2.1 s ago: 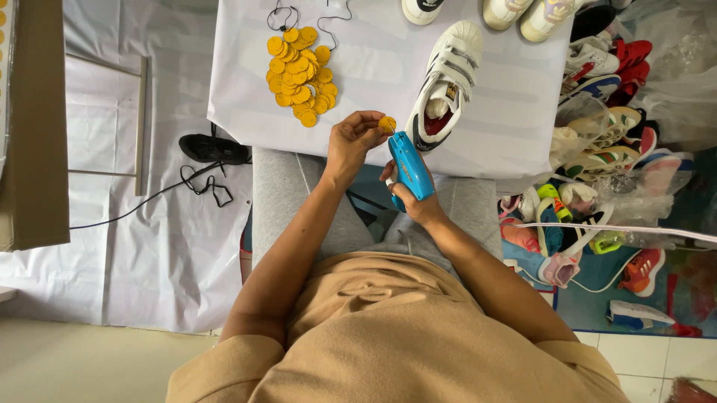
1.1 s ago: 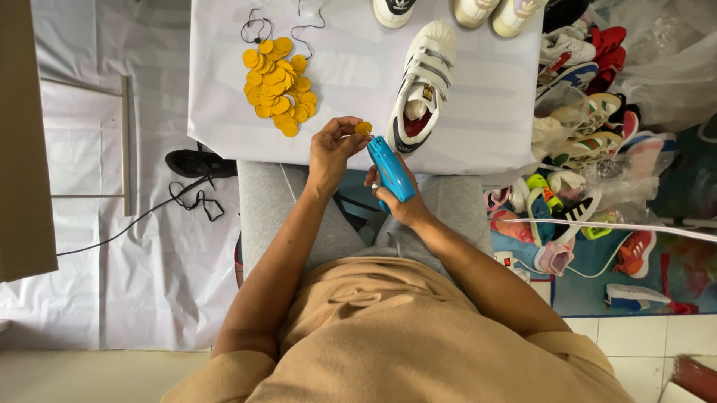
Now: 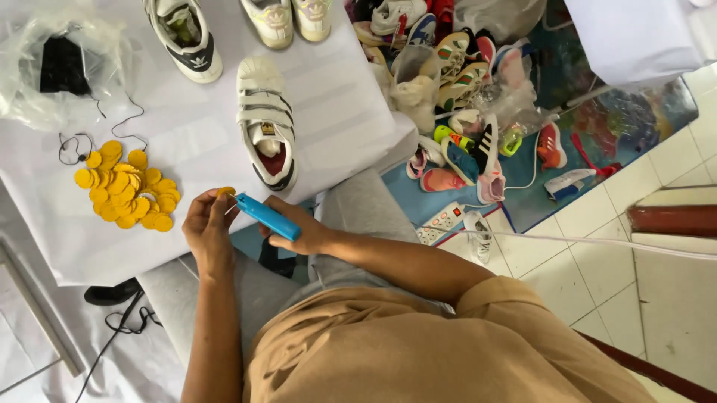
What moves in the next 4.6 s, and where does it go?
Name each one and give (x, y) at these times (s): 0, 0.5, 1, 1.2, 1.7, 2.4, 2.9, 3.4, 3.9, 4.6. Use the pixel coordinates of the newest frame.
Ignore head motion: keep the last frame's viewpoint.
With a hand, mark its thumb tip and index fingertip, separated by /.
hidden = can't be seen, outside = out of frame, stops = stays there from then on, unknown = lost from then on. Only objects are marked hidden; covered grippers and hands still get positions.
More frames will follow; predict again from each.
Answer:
right hand: (268, 239)/(256, 221) (254, 249)/(247, 232) (253, 246)/(247, 229) (255, 245)/(249, 229) (257, 243)/(251, 228) stops

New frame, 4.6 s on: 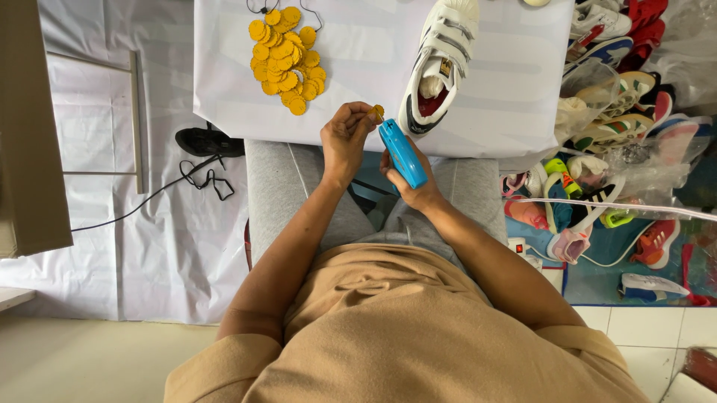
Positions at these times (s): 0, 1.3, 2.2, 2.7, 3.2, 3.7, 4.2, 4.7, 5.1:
blue tagging gun: (402, 154) (409, 149) (409, 149) (422, 159) (412, 165) (415, 171) (418, 172) (407, 161) (402, 148)
round yellow tag: (379, 111) (381, 116) (370, 114) (371, 116) (377, 124) (382, 122) (387, 124) (368, 129) (364, 125)
left hand: (372, 115)/(371, 110) (373, 120)/(374, 115) (369, 117)/(370, 105) (372, 117)/(373, 106) (376, 119)/(380, 119) (384, 121)/(387, 113) (386, 121)/(381, 118) (368, 125)/(365, 122) (354, 116)/(358, 114)
right hand: (381, 167)/(382, 161) (383, 167)/(383, 153) (382, 168)/(389, 130) (390, 188)/(411, 126) (380, 201)/(399, 123) (378, 201)/(404, 123) (387, 206)/(402, 130) (386, 178)/(394, 148) (381, 153)/(389, 145)

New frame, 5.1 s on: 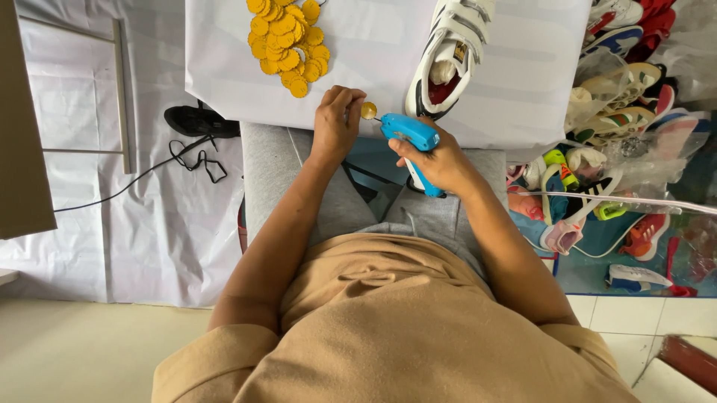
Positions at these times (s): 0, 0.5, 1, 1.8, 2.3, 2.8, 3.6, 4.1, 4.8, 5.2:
blue tagging gun: (411, 137) (418, 115) (404, 113) (397, 102) (391, 101) (420, 124) (416, 158) (425, 156) (431, 151) (492, 106)
round yellow tag: (369, 110) (372, 108) (370, 108) (372, 105) (367, 107) (372, 115) (387, 95) (391, 98) (387, 88) (371, 80)
left hand: (358, 100)/(364, 99) (373, 109)/(373, 100) (363, 101)/(374, 99) (364, 101)/(373, 99) (366, 105)/(366, 92) (367, 117)/(360, 112) (387, 102)/(379, 97) (385, 102)/(383, 99) (378, 94)/(380, 94) (367, 82)/(363, 80)
right hand: (389, 142)/(397, 133) (403, 135)/(407, 133) (383, 123)/(392, 131) (382, 118)/(397, 119) (380, 123)/(399, 115) (398, 137)/(403, 125) (388, 164)/(407, 128) (397, 162)/(406, 134) (401, 164)/(403, 139) (461, 116)/(513, 87)

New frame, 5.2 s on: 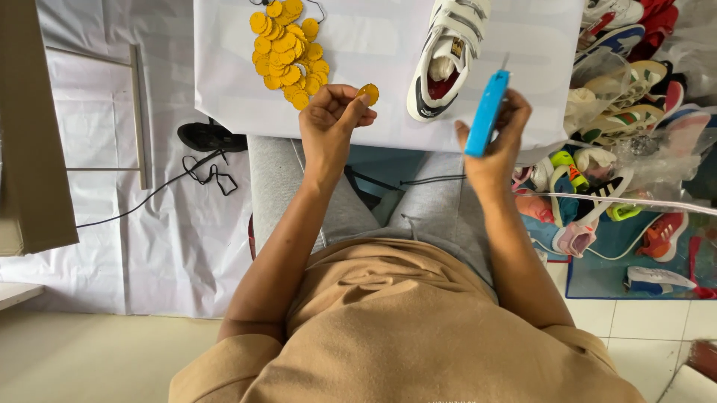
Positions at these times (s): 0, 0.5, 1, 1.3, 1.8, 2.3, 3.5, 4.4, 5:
blue tagging gun: (487, 114) (496, 98) (506, 102) stops
round yellow tag: (369, 95) (384, 109) (393, 141) (392, 146) (388, 141) (391, 131) (388, 136) (442, 103) (435, 110)
thin black tag string: (318, 6) (318, 6) (318, 6) (318, 6) (318, 6) (318, 6) (356, 69) (423, 114) (431, 118)
left hand: (365, 97)/(361, 95) (384, 110)/(382, 104) (396, 143)/(394, 139) (390, 137)/(393, 140) (385, 131)/(388, 137) (330, 40)/(313, 27) (373, 117)/(376, 112) (420, 115)/(422, 116) (432, 122)/(438, 135)
right hand: (458, 125)/(506, 95) (488, 122)/(518, 79) (397, 135)/(394, 138) (398, 136)/(394, 142) (395, 135)/(392, 141) (396, 130)/(395, 134) (394, 135)/(391, 136) (447, 108)/(445, 112) (445, 112)/(442, 115)

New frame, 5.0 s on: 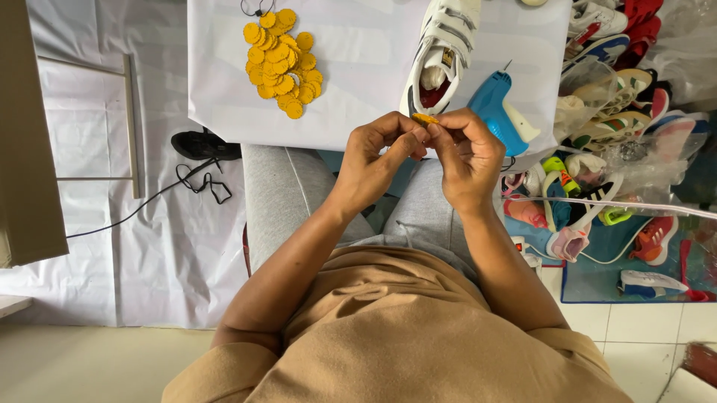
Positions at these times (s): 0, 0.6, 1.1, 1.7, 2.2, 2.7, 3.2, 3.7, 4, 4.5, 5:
round yellow tag: (425, 119) (426, 123) (423, 128) (422, 130) (422, 136) (425, 129) (419, 134) (421, 142) (423, 147) (425, 155) (423, 156)
thin black tag string: (418, 127) (426, 132) hidden hidden hidden (416, 142) (400, 140) hidden hidden hidden hidden
left hand: (422, 131)/(428, 144) (424, 138)/(429, 144) (422, 139)/(427, 150) (416, 137)/(422, 152) (417, 138)/(420, 150) (426, 146)/(423, 136) (422, 140)/(423, 123) (424, 140)/(427, 132) (423, 141)/(427, 137) (428, 148)/(430, 146) (424, 147)/(425, 142)
right hand: (435, 121)/(432, 124) (437, 122)/(436, 125) (432, 130)/(431, 124) (429, 132)/(429, 127) (426, 135)/(426, 137) (436, 129)/(438, 128) (432, 136)/(435, 133) (427, 139)/(430, 136) (426, 142)/(429, 139) (441, 140)/(430, 134) (433, 142)/(422, 139)

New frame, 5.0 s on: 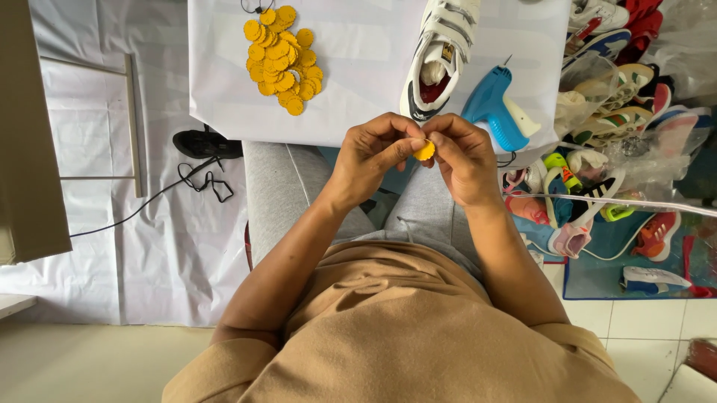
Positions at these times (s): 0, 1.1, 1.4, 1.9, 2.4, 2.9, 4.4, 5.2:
round yellow tag: (423, 150) (433, 163) (425, 159) (422, 174) (426, 162) (419, 141) hidden (414, 137)
thin black tag string: hidden hidden hidden hidden hidden (453, 119) (388, 161) (403, 160)
left hand: (425, 141)/(425, 136) (428, 154)/(432, 149) (421, 149)/(425, 144) (424, 165)/(429, 163) (423, 155)/(429, 149) (411, 139)/(417, 129) (404, 130)/(410, 130) (406, 138)/(406, 134)
right hand: (434, 136)/(423, 133) (437, 154)/(430, 155) (430, 154)/(427, 149) (424, 170)/(427, 167) (437, 145)/(434, 148) (507, 103)/(498, 102) (404, 143)/(398, 145) (422, 137)/(418, 140)

